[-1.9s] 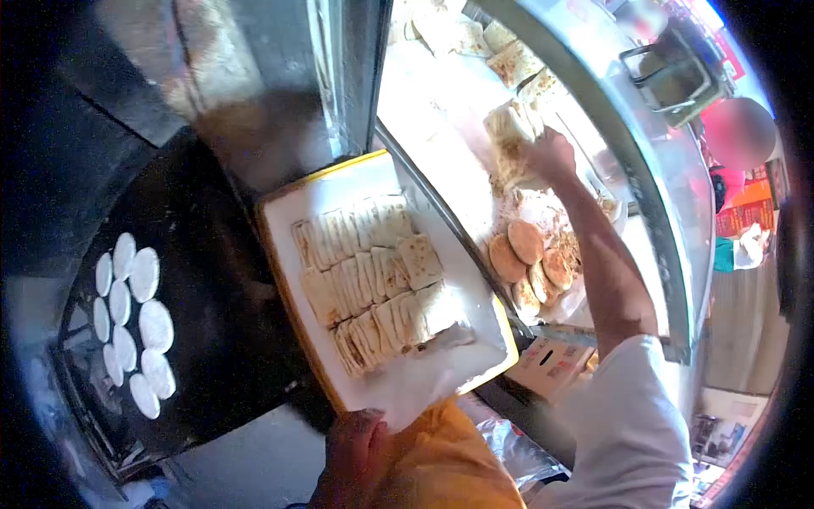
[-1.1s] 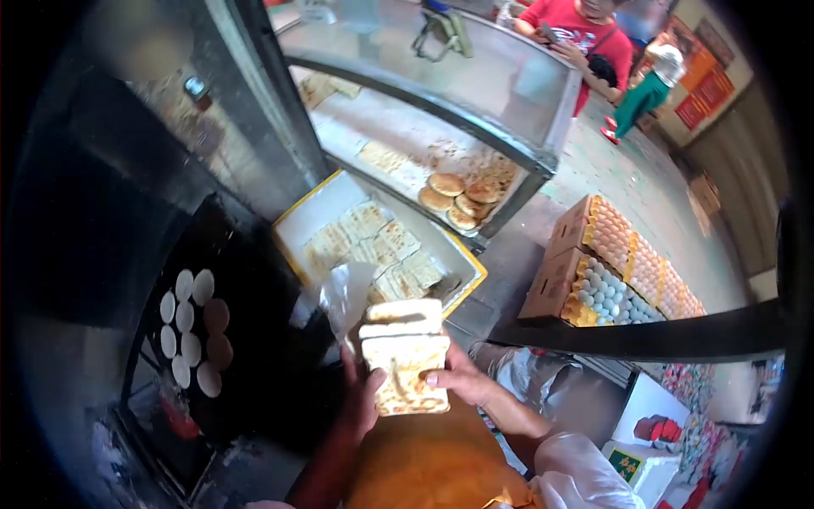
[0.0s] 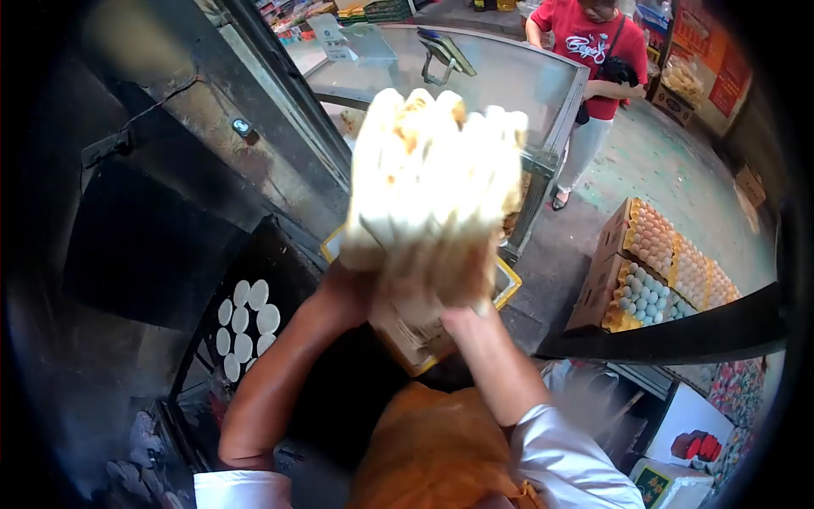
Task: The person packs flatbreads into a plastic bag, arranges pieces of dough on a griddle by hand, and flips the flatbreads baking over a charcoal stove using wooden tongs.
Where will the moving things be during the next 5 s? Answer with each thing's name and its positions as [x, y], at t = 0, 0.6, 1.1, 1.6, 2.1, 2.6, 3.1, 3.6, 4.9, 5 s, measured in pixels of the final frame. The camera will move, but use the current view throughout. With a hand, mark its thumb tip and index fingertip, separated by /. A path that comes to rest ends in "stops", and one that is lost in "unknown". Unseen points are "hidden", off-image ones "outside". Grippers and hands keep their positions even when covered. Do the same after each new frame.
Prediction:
stack of rectangular flatbreads: [432, 197] [409, 233] [387, 214] [336, 304] [380, 259] [460, 93] [484, 53] [490, 58] [529, 57] [531, 63]
clear plastic bag: [370, 263] [317, 253] [292, 278] [351, 254] [392, 236] [479, 84] [485, 46] [487, 50] [525, 52] [528, 57]
left hand: [388, 276]/[397, 243] [324, 277]/[314, 220] [299, 294]/[285, 236] [251, 274]/[256, 250] [302, 286]/[298, 251] [401, 132]/[397, 130] [437, 41]/[440, 43] [459, 38]/[448, 30] [522, 46]/[501, 26] [532, 47]/[517, 29]
right hand: [484, 213]/[429, 190] [463, 227]/[407, 191] [386, 265]/[390, 215] [363, 322]/[361, 292] [419, 295]/[412, 240] [495, 131]/[496, 87] [578, 10]/[579, 12] [521, 25]/[518, 34] [522, 34]/[523, 34] [523, 34]/[523, 29]

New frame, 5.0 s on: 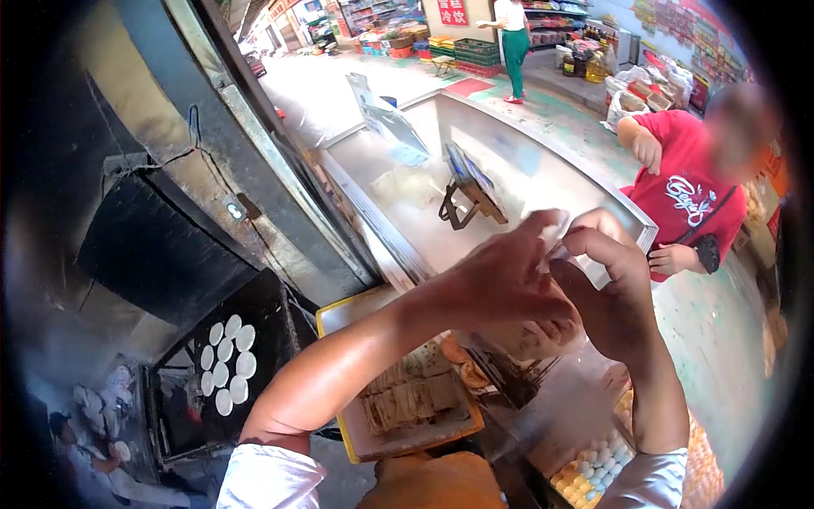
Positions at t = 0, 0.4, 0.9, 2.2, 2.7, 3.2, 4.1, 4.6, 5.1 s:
stack of rectangular flatbreads: [541, 324] [542, 313] [541, 322] [556, 341] [537, 332] [536, 339] [536, 336] [531, 339] [535, 351]
clear plastic bag: [543, 312] [543, 302] [544, 312] [560, 333] [537, 322] [539, 326] [539, 328] [534, 330] [535, 338]
left hand: [564, 287]/[564, 227] [555, 268]/[565, 258] [551, 267]/[568, 271] [540, 302]/[577, 284] [540, 250]/[538, 271] [557, 271]/[550, 262] [558, 279]/[543, 280] [549, 278]/[538, 278] [542, 281]/[541, 283]
right hand: [557, 269]/[561, 262] [578, 245]/[574, 235] [569, 257]/[565, 261] [555, 277]/[557, 264] [560, 278]/[559, 278] [564, 277]/[559, 272] [556, 289]/[555, 283] [554, 287]/[556, 277] [547, 299]/[554, 296]

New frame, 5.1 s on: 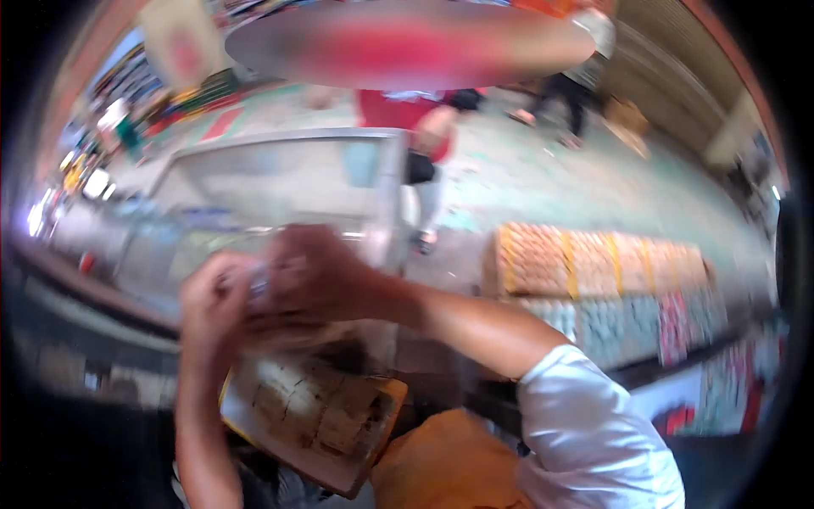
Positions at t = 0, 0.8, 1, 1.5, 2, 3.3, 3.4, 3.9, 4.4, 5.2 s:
stack of rectangular flatbreads: [299, 328] [285, 325] [275, 329] [287, 328] [296, 329] [283, 346] [284, 341] [278, 349] [280, 346] [288, 342]
clear plastic bag: [290, 318] [282, 313] [270, 320] [277, 315] [289, 320] [279, 337] [279, 331] [273, 339] [274, 335] [282, 335]
left hand: [248, 272]/[254, 273] [226, 294]/[228, 291] [222, 295]/[230, 286] [272, 312]/[247, 275] [262, 334]/[262, 323] [243, 308]/[249, 309] [242, 311]/[250, 312] [245, 332]/[250, 313] [226, 299]/[221, 268] [248, 319]/[238, 290]
right hand: [273, 280]/[283, 271] [292, 260]/[290, 258] [281, 262]/[274, 265] [279, 265]/[276, 266] [282, 267]/[283, 261] [281, 293]/[274, 277] [282, 287]/[279, 279] [250, 289]/[247, 278] [255, 291]/[265, 288] [257, 294]/[261, 285]

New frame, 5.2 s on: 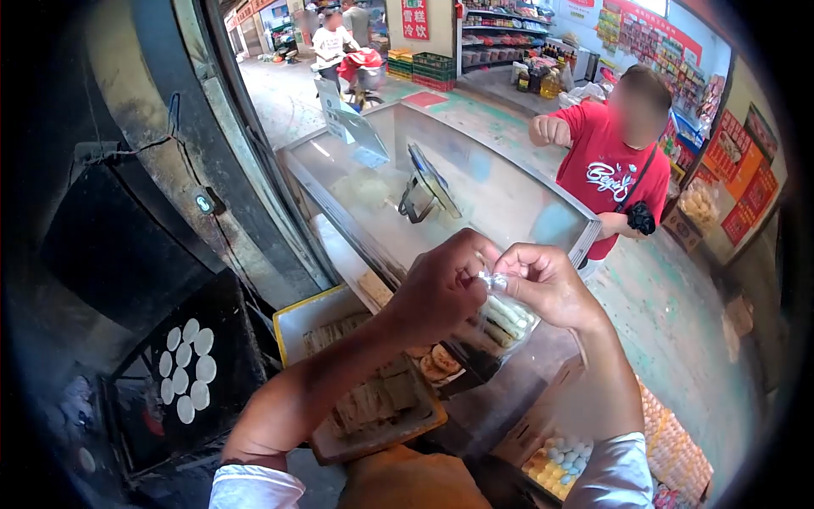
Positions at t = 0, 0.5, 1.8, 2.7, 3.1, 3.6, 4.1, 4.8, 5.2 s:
stack of rectangular flatbreads: [496, 321] [491, 320] [503, 316] [592, 260] [584, 250] [589, 252] [395, 227] stops
clear plastic bag: [496, 313] [494, 311] [507, 308] [597, 254] [589, 243] [594, 245] [384, 233] stops
left hand: [481, 284]/[488, 259] [488, 265]/[493, 239] [507, 275]/[506, 242] [592, 206]/[585, 181] [579, 191]/[568, 162] [573, 199]/[557, 167] [437, 427]/[440, 419] [285, 478]/[287, 478] [281, 483]/[282, 481]
right hand: [498, 273]/[505, 269] [499, 274]/[495, 267] [508, 284]/[494, 268] [597, 215]/[592, 216] [592, 202]/[588, 204] [594, 204]/[589, 204] [543, 331]/[575, 303] outside outside

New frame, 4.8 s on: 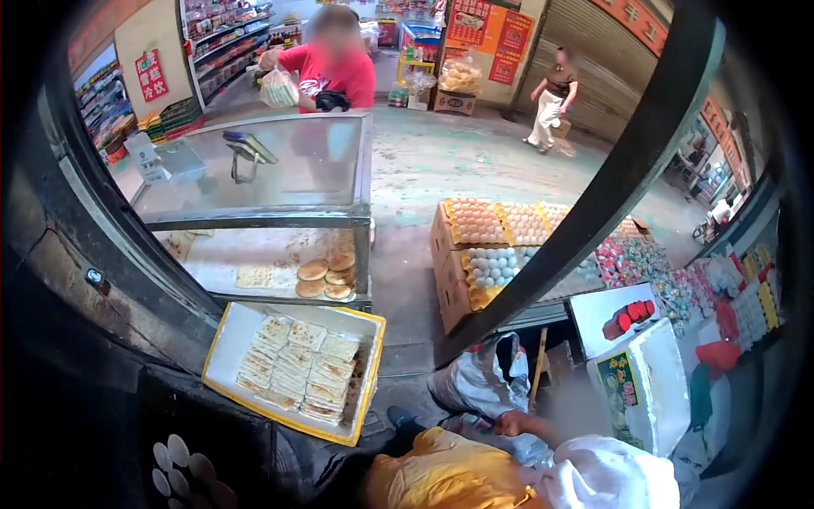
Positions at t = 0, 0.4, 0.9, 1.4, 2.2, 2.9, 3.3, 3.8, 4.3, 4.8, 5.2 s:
round white dough disc: [178, 450] [178, 450] [178, 450] [178, 450] [178, 450] [170, 436] [177, 429] stops
round white dough disc: [201, 467] [201, 467] [201, 467] [201, 467] [201, 467] [201, 467] [181, 450] stops
round white dough disc: [221, 495] [221, 495] [221, 495] [221, 495] [221, 495] [221, 495] [221, 495] [204, 471] [230, 495] [209, 464] [209, 464]
round white dough disc: outside outside outside outside outside outside outside outside outside outside [219, 501]
left hand: [348, 483]/[349, 482] [351, 489]/[351, 488] outside outside [166, 477]/[153, 467] [185, 468]/[170, 457] [187, 472]/[171, 461] [220, 498]/[199, 485] outside/[212, 499] outside outside
right hand: [493, 433]/[497, 430] [458, 409]/[460, 405] [440, 406]/[439, 407] [437, 468]/[441, 470] outside outside outside outside outside outside [419, 504]/[419, 502]

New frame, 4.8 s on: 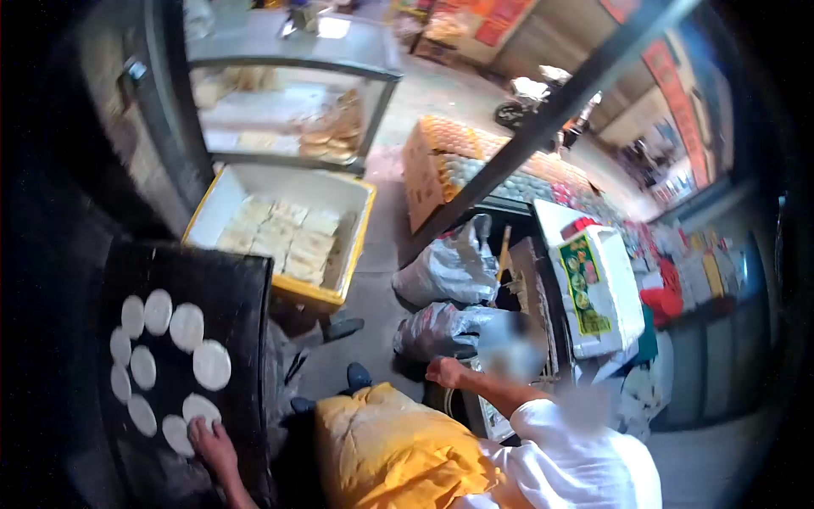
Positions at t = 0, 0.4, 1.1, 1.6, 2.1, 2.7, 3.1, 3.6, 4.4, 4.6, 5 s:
round white dough disc: [187, 327] [187, 327] [187, 327] [187, 327] [187, 327] [187, 327] [150, 307] [217, 367] stops
round white dough disc: [201, 412] [198, 368] stops
round white dough disc: [141, 415] [166, 443] [173, 442] stops
round white dough disc: [121, 382] [121, 382] [155, 438] [152, 431] [148, 422] stops
round white dough disc: [142, 366] [142, 366] [142, 366] [142, 366] [129, 413] [114, 419] [114, 419] [126, 420] [127, 352] stops
round white dough disc: [179, 435] [179, 435] [179, 435] [179, 435] [179, 435] [184, 407] [191, 423] stops
left hand: [213, 423]/[201, 416] [198, 451]/[185, 445] [158, 430]/[151, 422] [137, 402]/[128, 396] [136, 398]/[122, 392] [205, 400]/[183, 381] [173, 332]/[148, 313] [149, 430]/[125, 418] outside [327, 504]/[320, 502] outside/[345, 501]
right hand: [428, 375]/[430, 372] [412, 367]/[411, 366] [395, 370]/[396, 369] [397, 378]/[391, 370] [402, 378]/[400, 377] [405, 402]/[406, 397] [415, 403]/[416, 399] [419, 412]/[421, 411] [505, 433]/[506, 440] [504, 454]/[505, 456] [479, 488]/[479, 488]

